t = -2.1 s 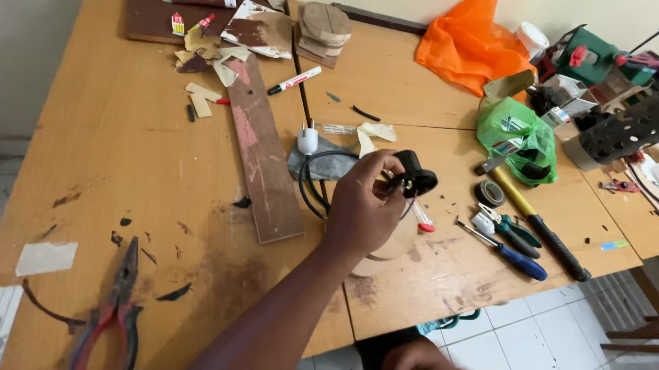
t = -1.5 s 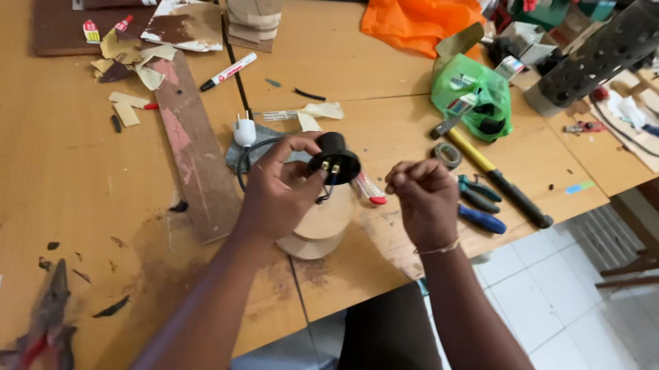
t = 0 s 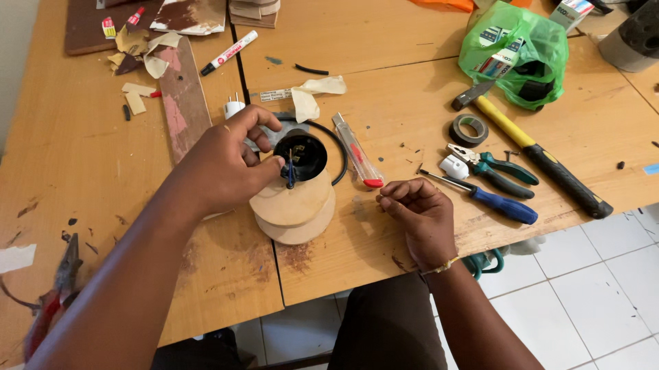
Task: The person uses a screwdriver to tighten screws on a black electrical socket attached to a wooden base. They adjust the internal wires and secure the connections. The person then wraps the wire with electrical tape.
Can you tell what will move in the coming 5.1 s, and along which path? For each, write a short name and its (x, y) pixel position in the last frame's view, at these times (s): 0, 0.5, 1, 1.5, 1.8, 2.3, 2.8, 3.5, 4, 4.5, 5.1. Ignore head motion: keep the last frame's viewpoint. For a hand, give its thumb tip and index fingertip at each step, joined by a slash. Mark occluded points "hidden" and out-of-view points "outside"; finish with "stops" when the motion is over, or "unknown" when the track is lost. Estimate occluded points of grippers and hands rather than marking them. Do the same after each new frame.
black lamp socket: (301, 154) (312, 157) (310, 155) (310, 155) (310, 155) (310, 155) (310, 155) (319, 149) (320, 144) (309, 158) (309, 158)
round wooden lamp base: (293, 203) (293, 203) (293, 203) (293, 203) (293, 203) (293, 203) (293, 203) (295, 192) (297, 188) (290, 202) (290, 202)
tiny brass screw: (379, 196) (380, 195) hidden hidden hidden hidden hidden hidden hidden hidden (317, 272)
left hand: (276, 168)/(277, 133) (285, 171)/(289, 139) (283, 195)/(283, 179) (394, 327)/(399, 311) (395, 336)/(399, 329) (357, 250)/(358, 258) (332, 274)/(331, 270) (316, 261)/(316, 257) (302, 253)/(307, 251) (341, 296)/(345, 288) (317, 277)/(319, 272)
right hand: (381, 200)/(396, 197) (382, 199)/(396, 196) (392, 213)/(410, 208) (395, 321)/(413, 299) (399, 329)/(416, 306) (435, 265)/(439, 261) (378, 252)/(377, 238) (328, 201)/(330, 202) (343, 203)/(342, 203) (361, 287)/(359, 285) (434, 238)/(424, 225)

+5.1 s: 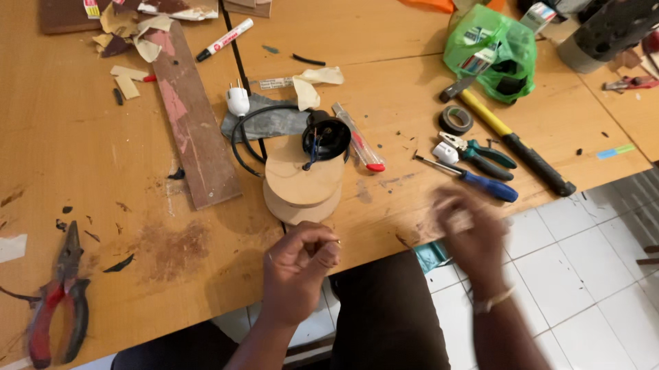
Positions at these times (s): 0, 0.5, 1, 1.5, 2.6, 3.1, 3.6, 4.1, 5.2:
blue-handled screwdriver: (467, 177) (467, 174) (488, 182) (475, 192) (472, 285) (491, 307) (450, 304) (430, 297) (400, 296)
tiny brass screw: (338, 242) (349, 234) (357, 235) (371, 238) (390, 265) (398, 286) (381, 279) (376, 264) (375, 251)
left hand: (339, 246)/(339, 242) (345, 239)/(349, 235) (352, 239)/(354, 238) (369, 241)/(369, 243) (385, 268)/(387, 263) (395, 288)/(398, 285) (381, 285)/(383, 279) (378, 275)/(377, 265) (345, 266)/(351, 242)
right hand: (435, 210)/(425, 201) (462, 182)/(460, 161) (488, 191)/(494, 171) (478, 200)/(479, 184) (490, 303)/(474, 271) (506, 329)/(492, 291) (460, 323)/(449, 294) (439, 314)/(428, 290) (403, 317)/(399, 290)

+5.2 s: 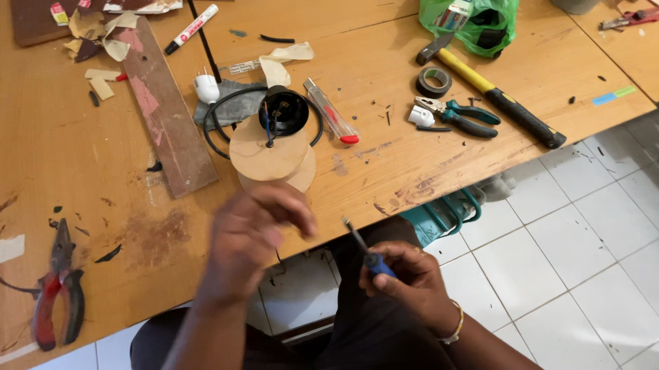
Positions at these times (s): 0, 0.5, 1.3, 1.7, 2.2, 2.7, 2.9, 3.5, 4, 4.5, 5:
blue-handled screwdriver: (374, 261) (377, 224) (347, 196) (337, 186) (332, 181) (330, 179) (331, 179) (331, 178) (336, 176) (341, 166) (343, 163)
tiny brass screw: (346, 220) (338, 158) (299, 128) (288, 119) (289, 123) (288, 123) (288, 124) (286, 123) (281, 120) hidden hidden
left hand: (290, 230)/(298, 207) (280, 115)/(286, 81) (281, 109)/(294, 96) (279, 110)/(289, 97) (276, 110)/(286, 97) (277, 110)/(285, 97) (276, 110)/(286, 97) (277, 109)/(282, 97) (277, 111)/(282, 99) (276, 111)/(278, 100) (273, 114)/(277, 102)
right hand: (376, 280)/(372, 256) (381, 241)/(377, 219) (351, 213)/(351, 196) (341, 200)/(337, 189) (336, 194)/(333, 183) (333, 192)/(331, 183) (333, 192)/(330, 181) (333, 191)/(333, 180) (346, 188)/(339, 178) (341, 185)/(344, 166) (353, 174)/(358, 156)

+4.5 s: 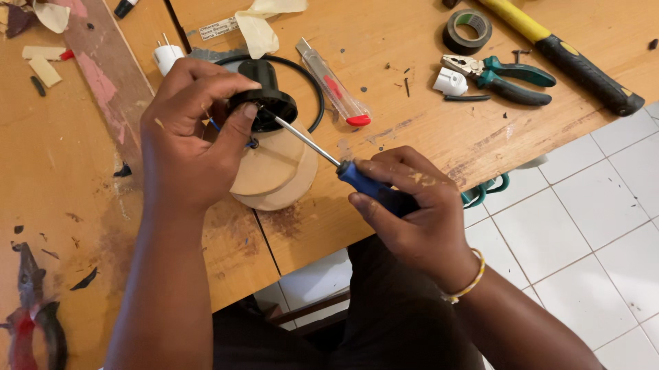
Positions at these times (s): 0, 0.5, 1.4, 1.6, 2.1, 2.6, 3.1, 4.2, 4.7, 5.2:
black lamp socket: (262, 98) (262, 98) (253, 97) (250, 97) (247, 90) (246, 88) (243, 90) (242, 95) (242, 93) (236, 92)
blue-handled screwdriver: (348, 171) (352, 168) (344, 168) (342, 170) (349, 164) (349, 165) (345, 174) (366, 154) (360, 158) (358, 154)
left hand: (253, 100)/(255, 84) (250, 105)/(254, 88) (243, 109)/(244, 93) (235, 113)/(238, 99) (239, 106)/(239, 91) (236, 105)/(236, 91) (232, 105)/(233, 96) (238, 113)/(234, 104) (229, 111)/(229, 103) (227, 110)/(224, 105)
right hand: (350, 198)/(353, 170) (366, 182)/(371, 158) (352, 184)/(354, 160) (346, 192)/(351, 163) (349, 188)/(349, 154) (351, 185)/(357, 156) (352, 190)/(360, 166) (369, 171)/(375, 143) (369, 182)/(374, 154) (377, 166)/(381, 151)

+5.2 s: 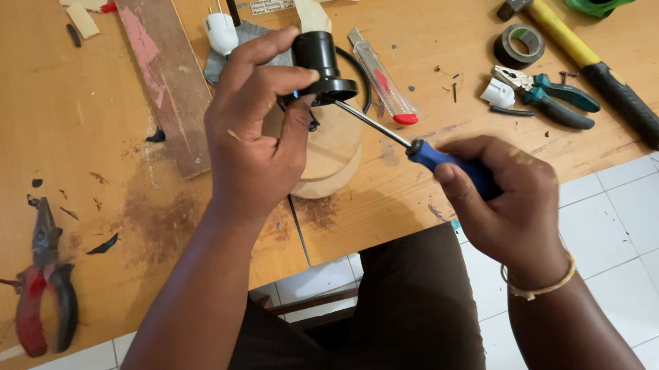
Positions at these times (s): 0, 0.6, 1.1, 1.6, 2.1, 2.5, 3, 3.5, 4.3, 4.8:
black lamp socket: (319, 69) (318, 68) (314, 67) (315, 66) (319, 68) (311, 74) (304, 89) (308, 85) (298, 59) (291, 55)
blue-handled screwdriver: (419, 151) (418, 151) (415, 151) (409, 156) (409, 152) (406, 153) (417, 151) (424, 132) (419, 133) (419, 125)
left hand: (304, 87)/(307, 80) (300, 90)/(307, 79) (297, 88)/(301, 76) (297, 89)/(299, 78) (301, 89)/(300, 71) (293, 90)/(293, 72) (289, 91)/(288, 67) (295, 90)/(291, 72) (286, 82)/(281, 63) (276, 77)/(275, 62)
right hand: (441, 165)/(441, 152) (425, 186)/(458, 146) (424, 191)/(459, 146) (408, 196)/(451, 163) (413, 181)/(443, 158) (426, 175)/(428, 149) (446, 169)/(453, 145) (459, 162)/(475, 131) (434, 175)/(455, 147) (435, 154)/(456, 118)

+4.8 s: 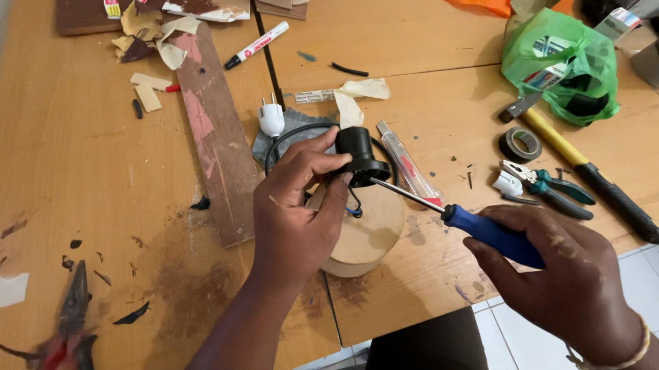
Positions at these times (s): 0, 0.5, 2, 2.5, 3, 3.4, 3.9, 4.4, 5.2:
black lamp socket: (359, 158) (358, 153) (359, 160) (355, 160) (357, 159) (361, 166) (345, 150) (356, 160) (355, 155)
blue-handled screwdriver: (454, 216) (448, 217) (463, 207) (454, 215) (451, 214) (464, 214) (437, 216) (455, 207) (445, 212)
left hand: (343, 173)/(346, 163) (343, 169)/(346, 161) (355, 181)/(356, 160) (346, 177)/(350, 165) (347, 170)/(347, 158) (351, 176)/(350, 160) (330, 163)/(329, 156) (344, 173)/(342, 152) (346, 165)/(343, 156)
right hand: (470, 243)/(489, 214) (464, 250)/(471, 231) (470, 220)/(481, 202) (460, 226)/(473, 211) (463, 251)/(461, 220) (467, 227)/(489, 206) (447, 226)/(455, 214) (455, 225)/(477, 203) (452, 250)/(454, 221)

